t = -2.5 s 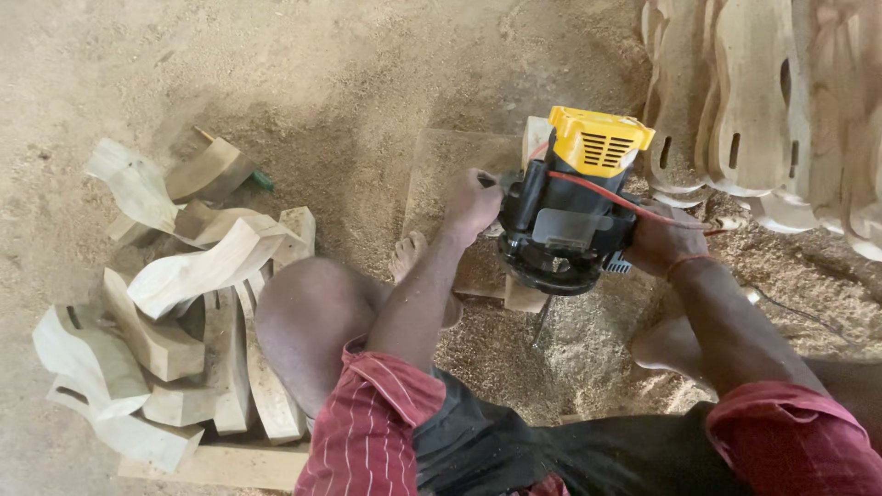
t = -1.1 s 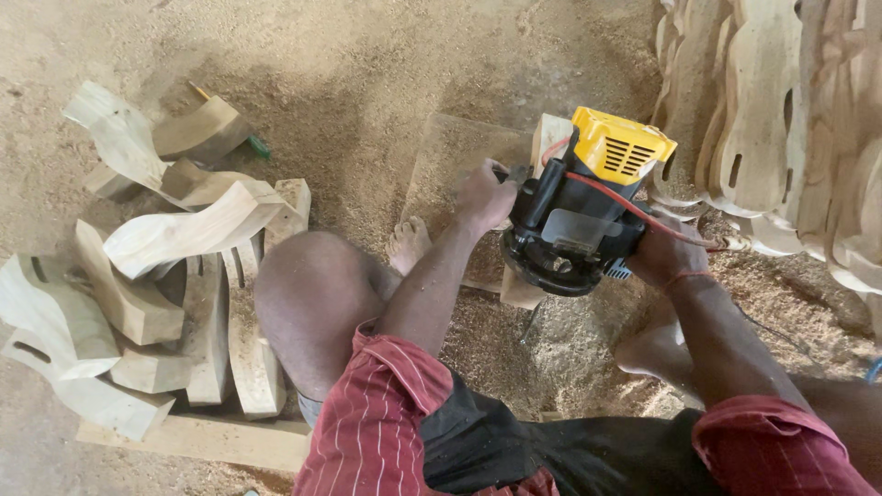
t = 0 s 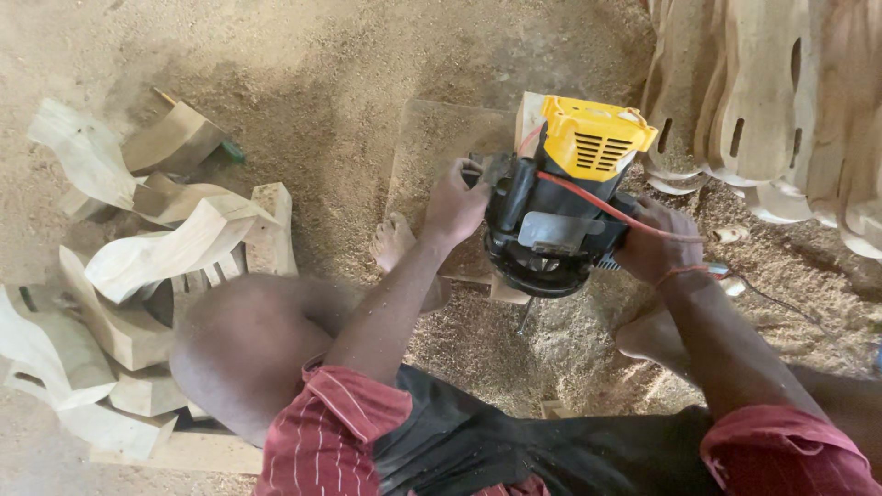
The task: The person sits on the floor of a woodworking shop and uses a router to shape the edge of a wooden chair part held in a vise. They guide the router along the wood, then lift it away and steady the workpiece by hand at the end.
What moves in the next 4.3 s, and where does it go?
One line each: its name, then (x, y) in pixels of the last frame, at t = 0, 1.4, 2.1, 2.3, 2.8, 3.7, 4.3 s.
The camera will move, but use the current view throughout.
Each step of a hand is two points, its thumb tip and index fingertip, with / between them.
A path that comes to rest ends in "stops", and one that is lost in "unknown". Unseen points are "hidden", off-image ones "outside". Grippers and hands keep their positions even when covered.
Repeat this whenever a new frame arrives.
right hand: (610, 233)/(612, 214) (610, 232)/(623, 212) (604, 232)/(613, 204) (603, 231)/(614, 191) (608, 235)/(614, 192) (605, 236)/(613, 200) (617, 237)/(619, 211)

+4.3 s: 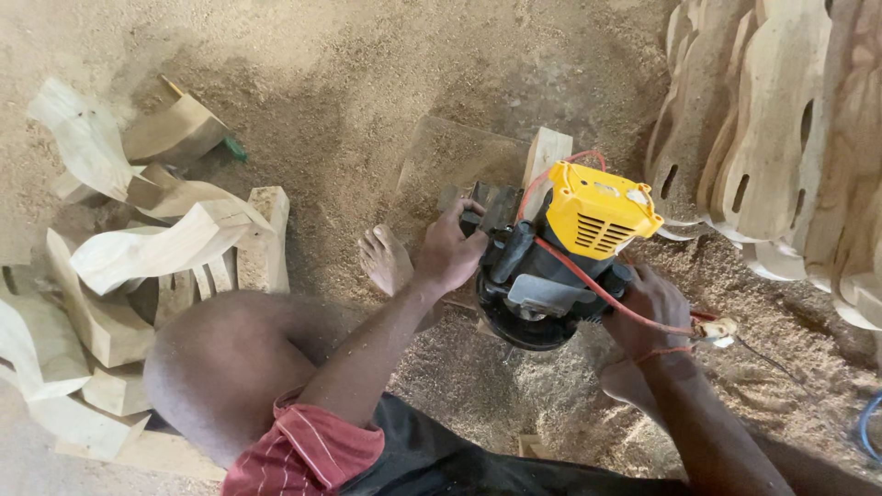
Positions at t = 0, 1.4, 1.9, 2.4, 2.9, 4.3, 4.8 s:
yellow and black plunge router: (566, 255) (564, 254) (565, 252) (567, 244) (567, 244) (565, 239) (565, 237)
left hand: (490, 231)/(484, 223) (482, 233)/(482, 213) (483, 227)/(481, 210) (486, 220)/(482, 204) (489, 216)/(484, 207) (483, 212)/(480, 197) (480, 211)/(478, 190)
right hand: (607, 295)/(611, 269) (608, 299)/(612, 278) (603, 296)/(610, 268) (599, 280)/(610, 257) (599, 280)/(614, 254) (599, 276)/(614, 243) (592, 270)/(612, 244)

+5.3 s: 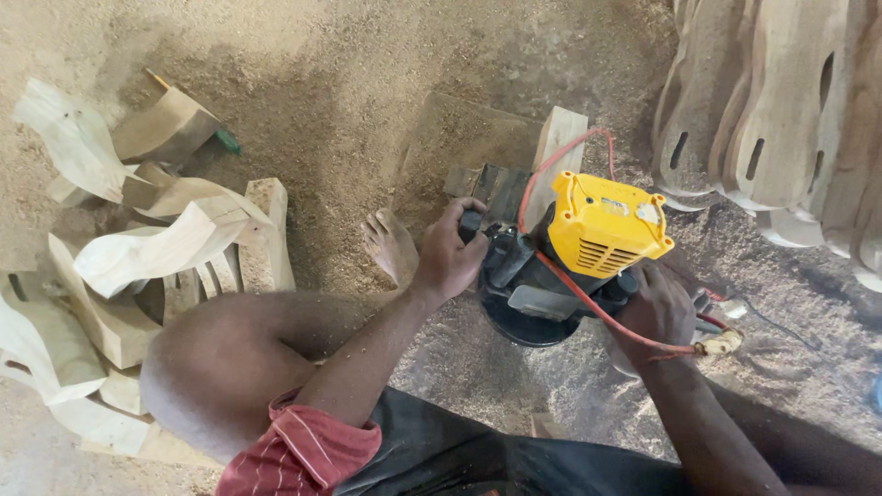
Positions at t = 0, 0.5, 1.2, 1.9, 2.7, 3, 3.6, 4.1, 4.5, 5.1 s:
yellow and black plunge router: (573, 258) (570, 260) (570, 263) (564, 272) (558, 278) (554, 279) (553, 282) (538, 295) (527, 296) (529, 299)
left hand: (482, 235)/(481, 209) (479, 238)/(477, 212) (479, 238)/(478, 211) (472, 248)/(472, 219) (469, 252)/(470, 226) (463, 254)/(464, 226) (459, 259)/(459, 228) (454, 268)/(442, 238) (440, 274)/(431, 244) (445, 272)/(431, 241)
right hand: (607, 290)/(625, 261) (606, 296)/(624, 265) (599, 300)/(617, 271) (592, 305)/(614, 283) (581, 312)/(603, 286) (571, 315)/(597, 286) (576, 319)/(597, 292) (575, 333)/(584, 311) (566, 335)/(574, 315) (570, 341)/(578, 321)

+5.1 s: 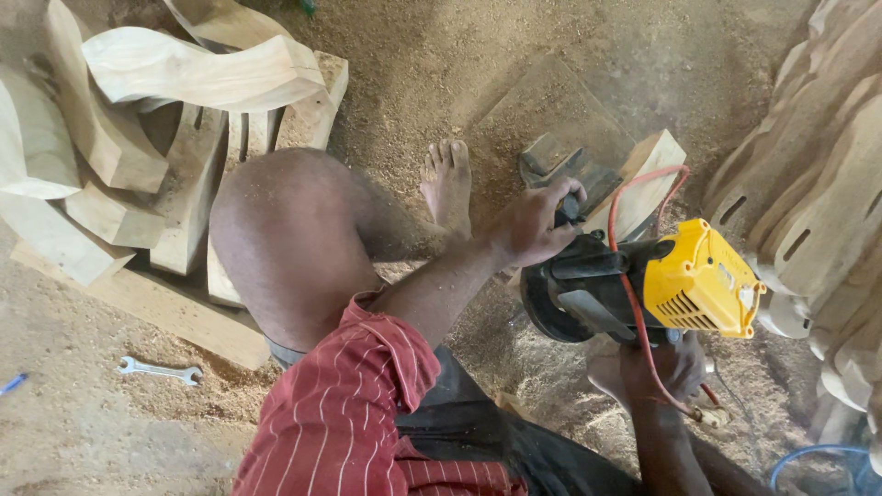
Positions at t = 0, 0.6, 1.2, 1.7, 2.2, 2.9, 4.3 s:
yellow and black plunge router: (637, 285) (633, 289) (651, 284) (670, 269) (677, 266) (683, 256) (690, 262)
left hand: (577, 229)/(579, 195) (573, 233)/(577, 200) (586, 231)/(581, 192) (605, 209)/(600, 190) (607, 206)/(605, 192) (615, 203)/(610, 191) (629, 197)/(625, 186)
right hand: (639, 336)/(658, 321) (635, 339)/(656, 330) (648, 343)/(661, 320) (678, 334)/(690, 314) (687, 339)/(704, 301) (695, 331)/(702, 305) (707, 316)/(711, 295)

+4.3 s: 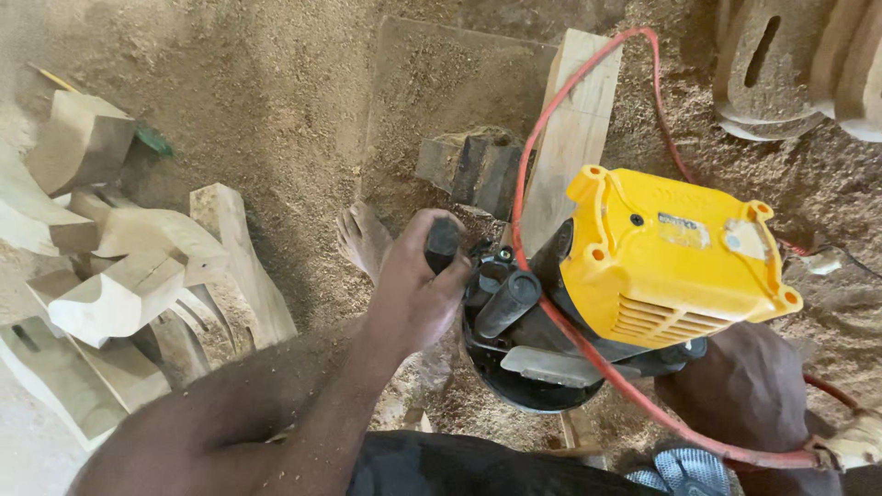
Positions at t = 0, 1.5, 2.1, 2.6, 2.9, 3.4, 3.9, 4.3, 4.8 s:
yellow and black plunge router: (606, 293) (607, 306) (607, 311) (606, 314) (607, 317) (608, 328) (607, 332) (599, 346) (595, 362)
left hand: (467, 257)/(460, 237) (462, 270)/(461, 246) (464, 275)/(462, 250) (465, 279)/(463, 251) (464, 282)/(462, 257) (461, 292)/(459, 269) (461, 293)/(461, 271) (459, 310)/(462, 282) (456, 323)/(454, 298)
right hand: (676, 343)/(673, 308) (667, 354)/(674, 327) (664, 361)/(674, 336) (657, 363)/(670, 341) (649, 363)/(663, 343) (643, 367)/(659, 350) (641, 374)/(656, 352) (639, 384)/(651, 358) (646, 396)/(648, 368)

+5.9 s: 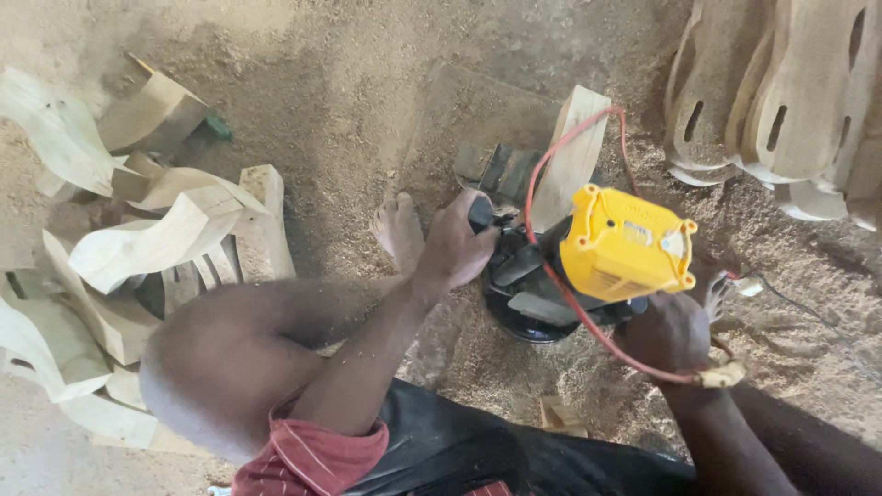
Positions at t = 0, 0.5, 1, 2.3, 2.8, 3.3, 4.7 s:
yellow and black plunge router: (586, 266) (588, 247) (596, 232) (619, 202) (610, 211) (613, 211) (603, 228)
left hand: (491, 226)/(489, 212) (494, 215)/(491, 206) (502, 204)/(499, 194) (523, 171)/(518, 178) (516, 185)/(510, 196) (517, 190)/(508, 188) (509, 193)/(505, 186)
right hand: (603, 297)/(605, 268) (627, 302)/(627, 267) (637, 304)/(629, 263) (651, 270)/(651, 260) (631, 273)/(626, 249) (634, 281)/(648, 251) (617, 271)/(634, 247)

